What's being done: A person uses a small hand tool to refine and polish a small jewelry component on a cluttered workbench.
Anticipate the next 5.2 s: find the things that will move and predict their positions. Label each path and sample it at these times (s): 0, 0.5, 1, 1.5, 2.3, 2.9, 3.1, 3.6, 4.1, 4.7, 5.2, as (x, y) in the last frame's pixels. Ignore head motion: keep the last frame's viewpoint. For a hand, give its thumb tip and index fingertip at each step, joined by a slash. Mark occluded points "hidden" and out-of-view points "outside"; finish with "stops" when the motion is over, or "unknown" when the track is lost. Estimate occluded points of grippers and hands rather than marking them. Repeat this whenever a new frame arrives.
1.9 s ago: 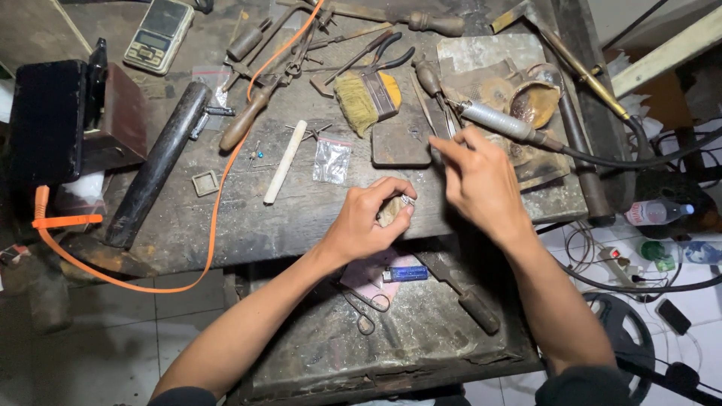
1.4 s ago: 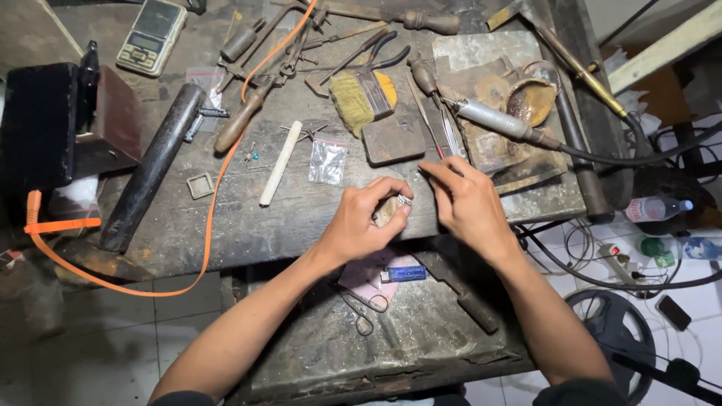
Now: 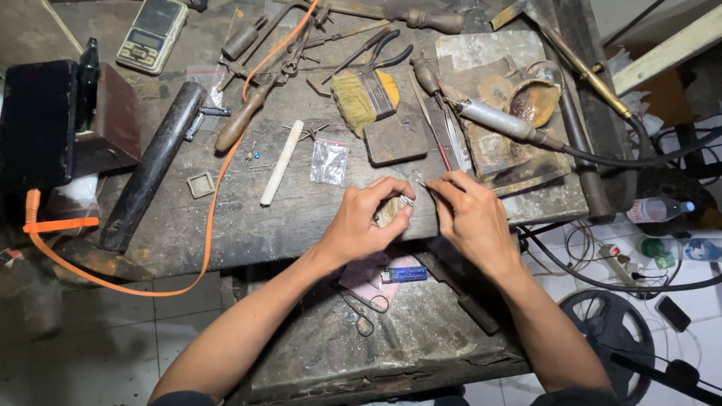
small thin metal hand tool: (431, 189) (431, 189) (432, 188) (432, 188) (433, 188) (433, 188) (443, 190) (427, 208) stops
right hand: (435, 193)/(426, 189) (433, 191)/(424, 189) (439, 193)/(428, 187) (440, 193)/(427, 189) (442, 195)/(432, 191) (437, 192)/(430, 188) (443, 192)/(434, 188) (438, 212)/(422, 209) (434, 210)/(418, 210) (433, 215)/(419, 215) (439, 216)/(419, 210)

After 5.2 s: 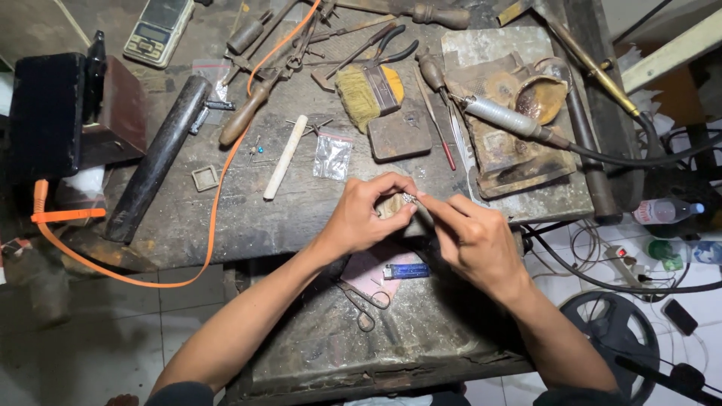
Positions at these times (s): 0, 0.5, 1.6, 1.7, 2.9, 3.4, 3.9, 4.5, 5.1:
small thin metal hand tool: (428, 209) (449, 138) (435, 183) (434, 183) (433, 182) (430, 203) (425, 206) stops
right hand: (441, 214)/(420, 207) (440, 154)/(426, 147) (445, 188)/(431, 182) (442, 192)/(430, 183) (439, 186)/(428, 180) (438, 214)/(422, 201) (438, 212)/(420, 205) stops

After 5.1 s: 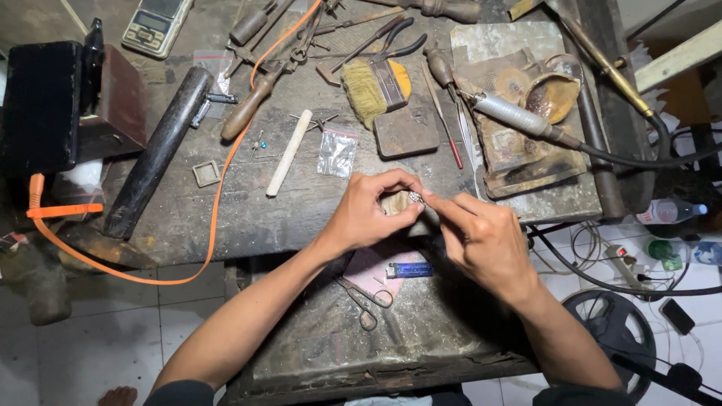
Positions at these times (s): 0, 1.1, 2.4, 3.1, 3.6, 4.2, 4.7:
small thin metal hand tool: (433, 206) (432, 208) (432, 208) (432, 212) (459, 190) (459, 127) (458, 121)
right hand: (446, 213)/(426, 207) (442, 213)/(425, 207) (445, 211)/(427, 209) (440, 217)/(423, 207) (464, 194)/(444, 181) (445, 137)/(428, 129) (441, 137)/(425, 130)

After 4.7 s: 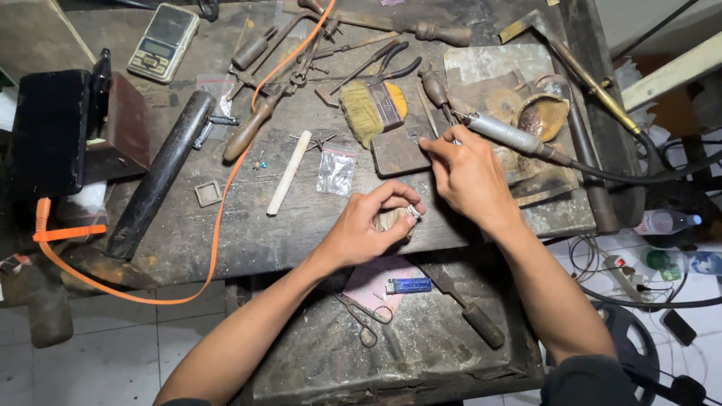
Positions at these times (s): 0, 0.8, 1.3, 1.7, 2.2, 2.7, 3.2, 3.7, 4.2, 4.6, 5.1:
small thin metal hand tool: (452, 142) (440, 198) stops
right hand: (436, 157)/(421, 150) (448, 205)/(433, 195) (446, 202)/(432, 196) (449, 206)/(435, 200) (444, 207)/(432, 198) stops

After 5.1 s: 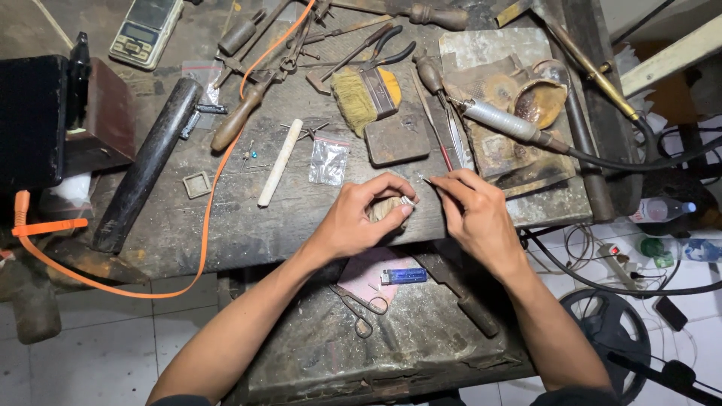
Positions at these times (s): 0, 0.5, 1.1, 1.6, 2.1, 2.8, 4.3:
small thin metal hand tool: (434, 185) (434, 186) (439, 188) (435, 209) (426, 210) (424, 213) (436, 189)
right hand: (441, 190)/(428, 185) (443, 193)/(429, 187) (442, 190)/(431, 186) (438, 213)/(425, 209) (438, 217)/(421, 209) (436, 219)/(419, 214) (444, 196)/(429, 189)

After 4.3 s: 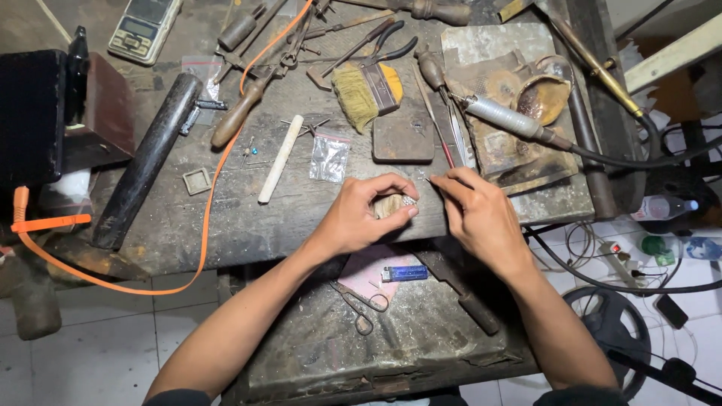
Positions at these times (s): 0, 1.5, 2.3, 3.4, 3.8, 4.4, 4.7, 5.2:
small thin metal hand tool: (438, 186) (435, 188) (428, 207) (425, 211) (423, 213) (449, 128) (451, 132) (436, 186)
right hand: (446, 193)/(431, 186) (444, 194)/(430, 187) (441, 215)/(423, 210) (436, 218)/(418, 214) (432, 215)/(417, 208) (437, 142)/(424, 135) (446, 152)/(429, 140) (444, 193)/(431, 185)

